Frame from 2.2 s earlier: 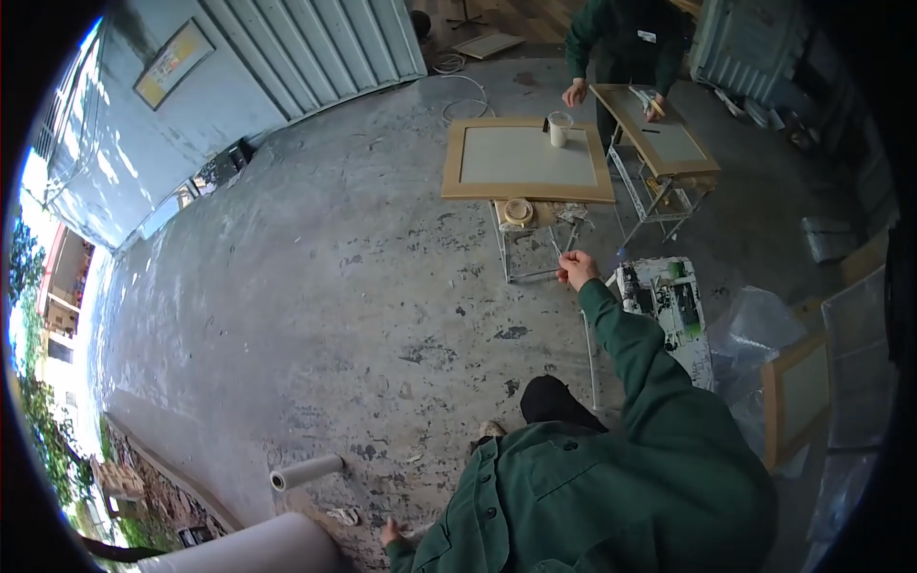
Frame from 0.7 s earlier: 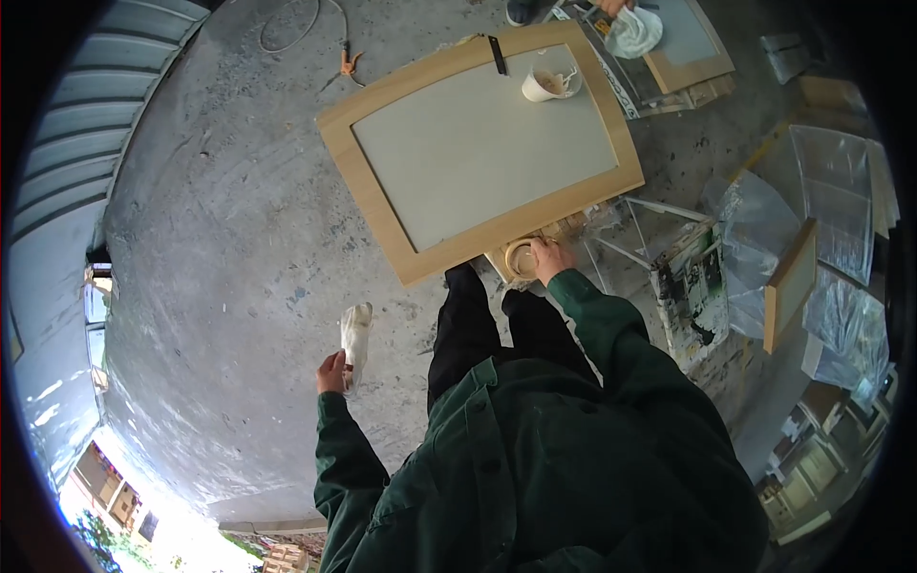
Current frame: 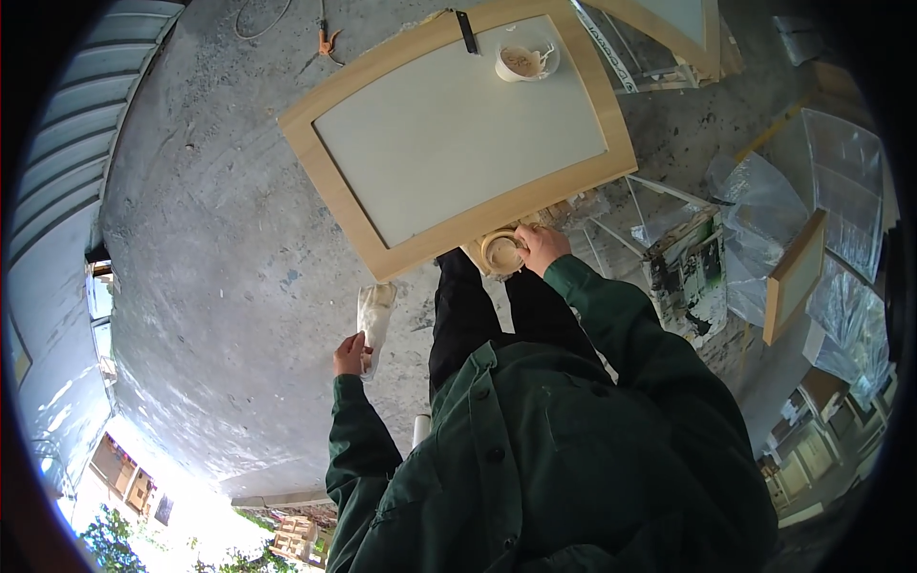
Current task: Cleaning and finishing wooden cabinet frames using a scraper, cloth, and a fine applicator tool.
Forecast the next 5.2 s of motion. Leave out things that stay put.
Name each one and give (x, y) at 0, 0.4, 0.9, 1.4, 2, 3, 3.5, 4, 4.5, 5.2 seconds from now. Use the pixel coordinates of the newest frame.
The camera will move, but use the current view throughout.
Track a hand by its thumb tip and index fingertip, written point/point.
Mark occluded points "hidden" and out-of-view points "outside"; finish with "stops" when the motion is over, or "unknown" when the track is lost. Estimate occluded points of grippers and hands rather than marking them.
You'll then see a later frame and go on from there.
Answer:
stained white cloth: (374, 324) (372, 320) (369, 325) (369, 323) (376, 319) (357, 276) (348, 283) (340, 289) (332, 294) (376, 333)
clear plastic cup of beige filler: (526, 57) (526, 57) (526, 57) (526, 57) (526, 57) (649, 136) (604, 65) (612, 139) (651, 180) (707, 247)
left hand: (362, 333)/(364, 336) (361, 332)/(363, 334) (356, 336)/(360, 339) (357, 333)/(360, 335) (355, 326)/(358, 328) (364, 243)/(354, 244) (368, 245)/(337, 238) (373, 238)/(344, 242) (331, 306)/(315, 309) (348, 358)/(334, 355)
right hand: (520, 250)/(521, 236) (501, 254)/(498, 242) (500, 243)/(504, 240) (508, 248)/(509, 246) (533, 168)/(541, 162) (627, 149)/(678, 126) (597, 83)/(642, 44) (609, 167)/(648, 115) (635, 199)/(687, 176) (704, 242)/(730, 264)

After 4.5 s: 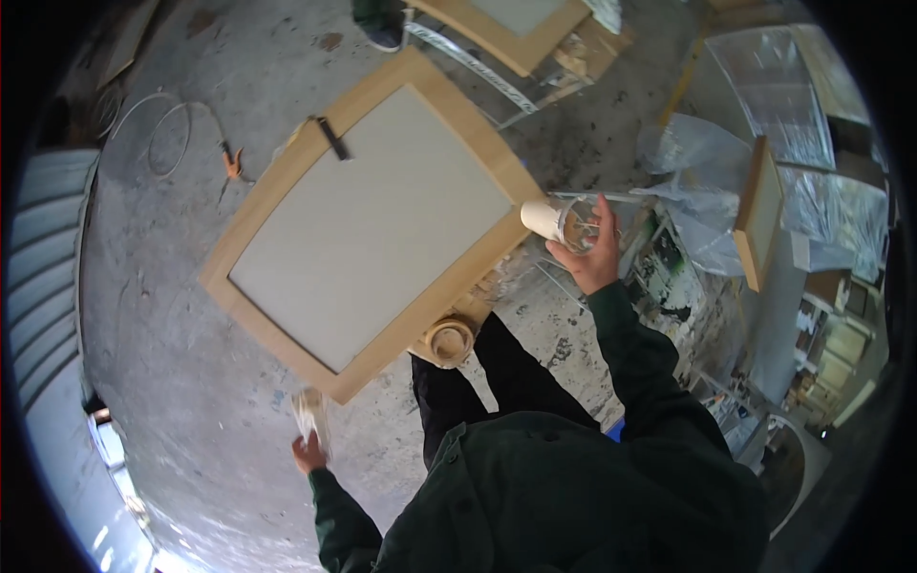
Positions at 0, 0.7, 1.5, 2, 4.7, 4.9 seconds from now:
stained white cloth: (311, 420) (359, 451) (558, 396) (559, 273) (491, 179) (470, 173)
clear plastic cup of beige filler: (560, 222) (651, 237) (666, 238) stops
dark metal scraper blade: (332, 138) (332, 138) (332, 138) (332, 138) (369, 482) (380, 484)
left hand: (314, 432)/(301, 437) (341, 483)/(329, 482) (546, 384)/(541, 360) (378, 245)/(361, 241) (364, 481)/(376, 478) (375, 483)/(388, 481)
right hand: (553, 245)/(601, 195) (650, 232)/(684, 239) (555, 389)/(523, 342) (586, 267)/(571, 258) (530, 197)/(512, 179) (494, 209)/(483, 188)

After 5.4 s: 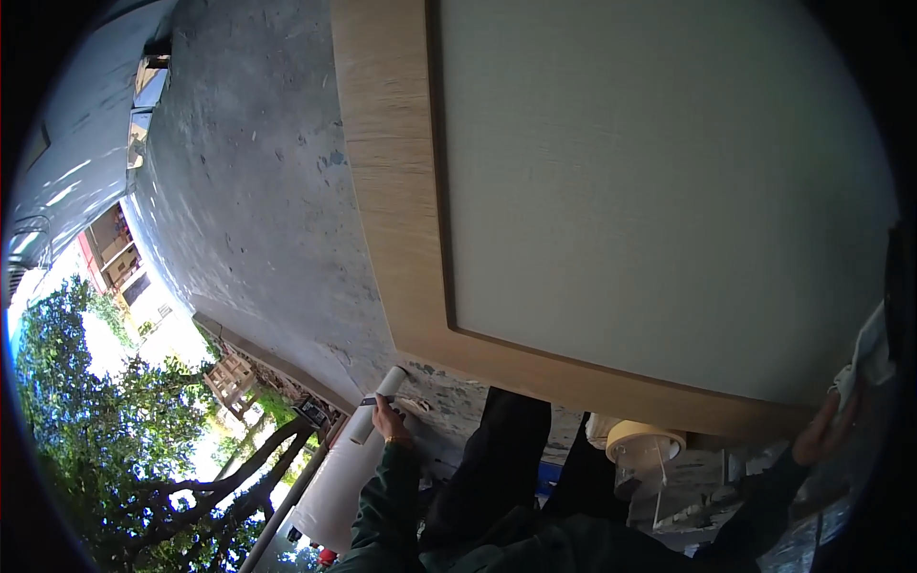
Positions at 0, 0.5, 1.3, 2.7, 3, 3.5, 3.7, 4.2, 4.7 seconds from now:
stained white cloth: (867, 355) (527, 253) hidden hidden hidden (870, 352) (823, 417) (831, 398) (706, 243)
dark metal scraper blade: (375, 401) (316, 232) (325, 217) (309, 211) (301, 209) (304, 203) (299, 200) (307, 197) (312, 212)
left hand: (373, 391)/(387, 397) (307, 219)/(335, 212) (335, 205)/(373, 201) (298, 191)/(320, 182) (288, 186)/(323, 177) (291, 179)/(320, 175) (284, 180)/(316, 170) (298, 172)/(333, 167) (301, 191)/(333, 181)
right hand: (842, 398)/(859, 377) (561, 343)/(551, 321) outside unknown

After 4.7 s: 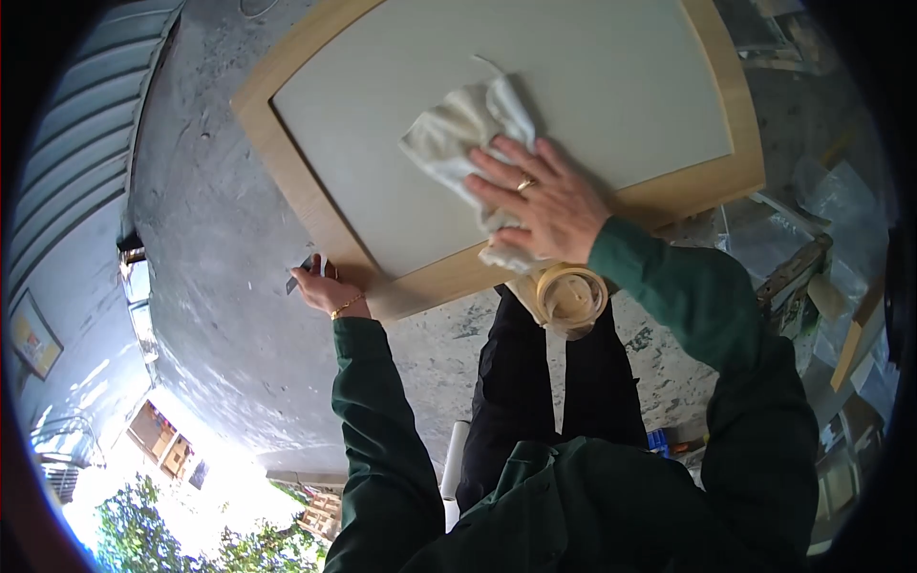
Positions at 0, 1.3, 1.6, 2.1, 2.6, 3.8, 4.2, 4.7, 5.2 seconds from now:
stained white cloth: (470, 150) (387, 227) (419, 202) (353, 237) (351, 86) (266, 89) (263, 89) (381, 99) (385, 62)
dark metal scraper blade: (299, 275) (338, 261) (338, 288) (362, 312) (314, 282) (314, 221) (319, 219) (307, 216) (269, 209)
left hand: (290, 270)/(307, 260) (327, 264)/(337, 266) (330, 288)/(336, 294) (353, 315)/(357, 313) (307, 283)/(315, 265) (310, 218)/(323, 195) (314, 217)/(327, 197) (306, 215)/(310, 203) (270, 220)/(274, 234)
right hand: (502, 239)/(478, 172) (438, 303)/(376, 253) (471, 290)/(400, 239) (378, 290)/(348, 274) (358, 106)/(336, 68) (259, 105)/(244, 84) (255, 107)/(242, 86) (360, 98)/(347, 83) (239, 185)/(244, 179)

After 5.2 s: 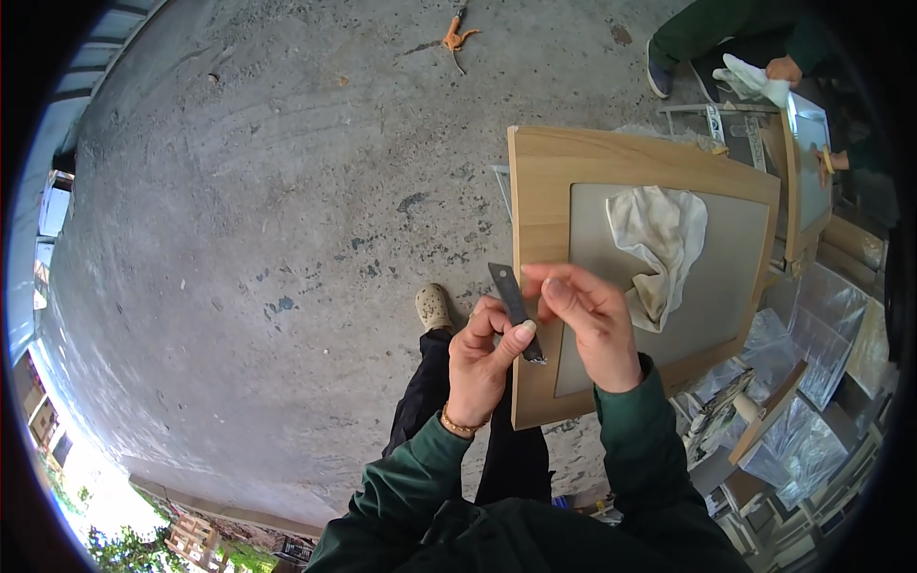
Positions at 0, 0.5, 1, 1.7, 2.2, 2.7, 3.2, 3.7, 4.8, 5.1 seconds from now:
dark metal scraper blade: (516, 311) (535, 352) (564, 133) (523, 122) (525, 123) (524, 124) (523, 124) (519, 128) (625, 121) (616, 156)
left hand: (528, 329)/(514, 342) (520, 337)/(529, 347) (524, 288)/(500, 262) (535, 289)/(524, 281) (537, 291)/(524, 282) (538, 290)/(523, 281) (537, 289)/(524, 283) (536, 290)/(524, 283) (470, 92)/(504, 125) (491, 111)/(501, 125)
right hand: (549, 285)/(529, 270) (557, 327)/(544, 318) (587, 149)/(569, 131) (539, 136)/(539, 127) (539, 139)/(541, 124) (536, 141)/(536, 125) (538, 141)/(538, 125) (536, 144)/(536, 126) (615, 127)/(611, 120) (618, 163)/(600, 158)

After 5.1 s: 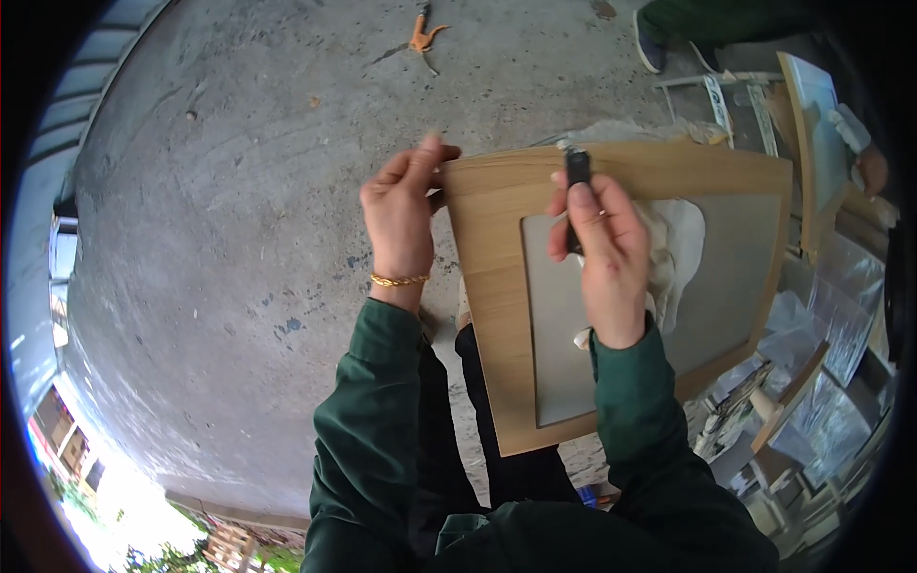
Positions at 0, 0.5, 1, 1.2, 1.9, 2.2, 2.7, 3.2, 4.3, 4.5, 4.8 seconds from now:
stained white cloth: (668, 258) (668, 258) (668, 258) (668, 258) (668, 258) (668, 258) (668, 258) (650, 261) outside outside outside
dark metal scraper blade: (577, 180) (602, 366) (711, 502) (737, 453) (749, 403) stops
left hand: (430, 140)/(449, 151) (445, 494)/(489, 479) outside/(641, 566) (650, 568)/(675, 548) (696, 550)/(709, 521) outside/(700, 539) outside/(681, 572) outside outside outside outside
right hand: (580, 189)/(560, 182) (565, 378)/(546, 371) (684, 491)/(686, 483) (726, 446)/(726, 440) (734, 409)/(738, 407) (691, 422)/(696, 418) (705, 409)/(709, 402) (612, 288)/(619, 268) outside outside outside

